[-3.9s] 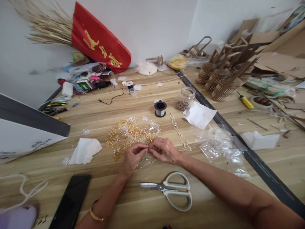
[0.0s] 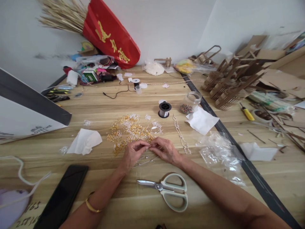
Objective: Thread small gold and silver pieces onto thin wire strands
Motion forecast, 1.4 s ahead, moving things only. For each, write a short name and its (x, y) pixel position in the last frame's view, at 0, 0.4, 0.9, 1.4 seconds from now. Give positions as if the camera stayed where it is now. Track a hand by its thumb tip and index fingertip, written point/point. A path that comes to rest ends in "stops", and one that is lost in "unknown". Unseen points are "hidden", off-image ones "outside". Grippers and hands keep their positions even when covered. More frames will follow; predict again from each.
right hand: (151, 149)/(151, 148) (151, 149)/(150, 149) (152, 149)/(151, 150) (158, 149)/(154, 147)

